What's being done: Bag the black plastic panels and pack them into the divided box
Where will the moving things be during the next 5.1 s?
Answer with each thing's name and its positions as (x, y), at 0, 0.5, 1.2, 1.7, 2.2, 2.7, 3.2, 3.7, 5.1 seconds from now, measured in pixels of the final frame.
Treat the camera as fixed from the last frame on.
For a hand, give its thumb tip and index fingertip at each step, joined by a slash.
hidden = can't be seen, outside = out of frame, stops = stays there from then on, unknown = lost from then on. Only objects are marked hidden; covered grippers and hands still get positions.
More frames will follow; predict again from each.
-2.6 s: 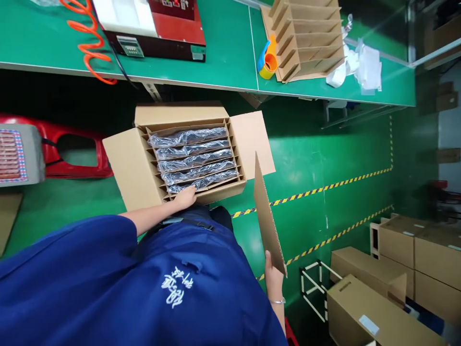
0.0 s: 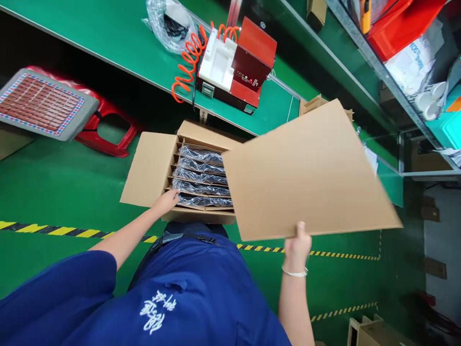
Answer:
flat cardboard sheet: (306, 178) (236, 186) (273, 206) (274, 208) (273, 209) (274, 214) (277, 218) (279, 224) (279, 223)
divided cardboard box: (200, 179) (189, 181) (207, 180) stops
left hand: (177, 197)/(181, 194) (174, 211)/(178, 208) (190, 211)/(197, 201) (189, 212)/(195, 207) (196, 200)/(195, 188) (197, 189)/(199, 188) (203, 176)/(199, 167) (203, 166)/(204, 162) (193, 168)/(201, 160)
right hand: (296, 222)/(288, 223) (240, 209)/(237, 211) (275, 232)/(271, 238) (276, 235)/(272, 239) (276, 236)/(272, 240) (276, 241)/(272, 241) (277, 245)/(273, 245) (278, 251)/(273, 250) (277, 249)/(272, 249)

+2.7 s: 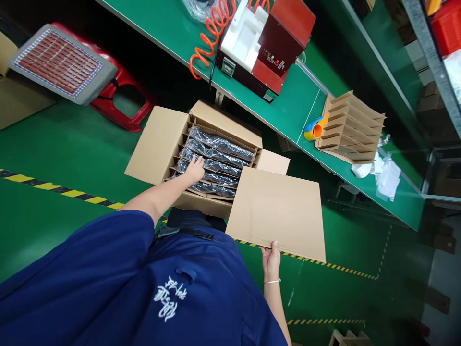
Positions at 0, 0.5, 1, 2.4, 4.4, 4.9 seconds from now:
flat cardboard sheet: (277, 212) (281, 218) (285, 224) (283, 222) (279, 205) (217, 160)
left hand: (201, 174)/(204, 173) (210, 161)/(207, 151) (211, 151)/(213, 147) (201, 151)/(210, 144) unknown
right hand: (275, 240)/(270, 240) (275, 245)/(271, 244) (275, 251)/(270, 249) (275, 250)/(269, 249) (262, 225)/(260, 229) (202, 192)/(197, 199)

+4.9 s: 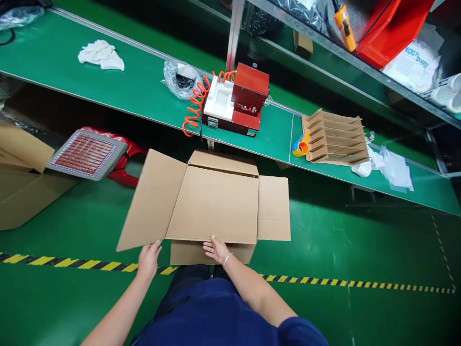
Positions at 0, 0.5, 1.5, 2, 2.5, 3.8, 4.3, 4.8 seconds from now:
flat cardboard sheet: (215, 205) (240, 203) stops
divided cardboard box: (214, 208) (221, 207) (218, 210) (219, 198) (218, 197) hidden (219, 202) (212, 201)
blue and orange tape dispenser: (300, 146) (300, 146) (300, 146) (300, 146) (300, 146) (300, 146) (280, 153) (238, 182)
left hand: (157, 239)/(162, 228) (196, 239)/(195, 225) (169, 243)/(169, 238) (181, 216)/(176, 210) (183, 214)/(178, 209) unknown
right hand: (211, 232)/(207, 242) (286, 227)/(285, 229) (212, 234)/(206, 222) (234, 191)/(235, 191) (253, 169)/(253, 170) (278, 157)/(280, 154) (279, 161)/(278, 161) (242, 189)/(241, 185)

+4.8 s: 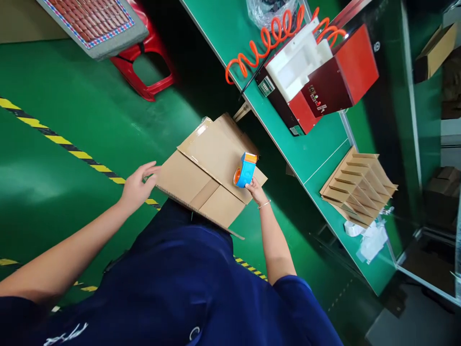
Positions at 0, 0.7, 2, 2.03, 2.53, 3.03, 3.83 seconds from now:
divided cardboard box: (209, 175) (213, 174) (207, 175) (206, 175) (209, 174) (200, 171) (190, 166)
blue and orange tape dispenser: (245, 170) (236, 165) (213, 182) (213, 181) (205, 177) (203, 168) (203, 167)
left hand: (156, 175)/(155, 161) (184, 159)/(175, 138) (203, 163)/(201, 167) (203, 163)/(200, 166) (200, 162)/(196, 163) (159, 123)/(158, 124) (177, 141)/(180, 143)
right hand: (245, 184)/(246, 177) (235, 178)/(234, 168) (221, 191)/(217, 181) (221, 191)/(218, 179) (203, 187)/(206, 167) (202, 180)/(202, 159) (199, 176)/(200, 157)

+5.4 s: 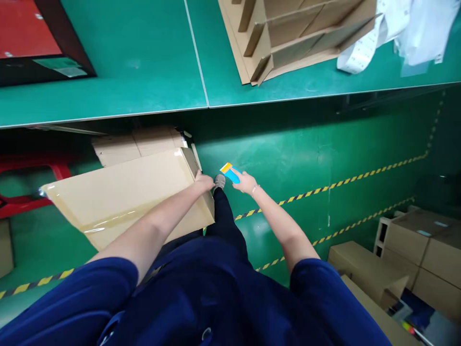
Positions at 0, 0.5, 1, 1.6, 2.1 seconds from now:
divided cardboard box: (133, 202) (115, 227) stops
blue and orange tape dispenser: (231, 174) (214, 207) (223, 224) (206, 210) (222, 250)
left hand: (220, 182)/(218, 178) (206, 197)/(209, 196) (192, 159)/(188, 162) (179, 145)/(178, 146) (202, 207)/(209, 205)
right hand: (233, 185)/(233, 170) (208, 227)/(218, 207) (216, 238)/(225, 218) (198, 225)/(210, 205) (216, 268)/(224, 247)

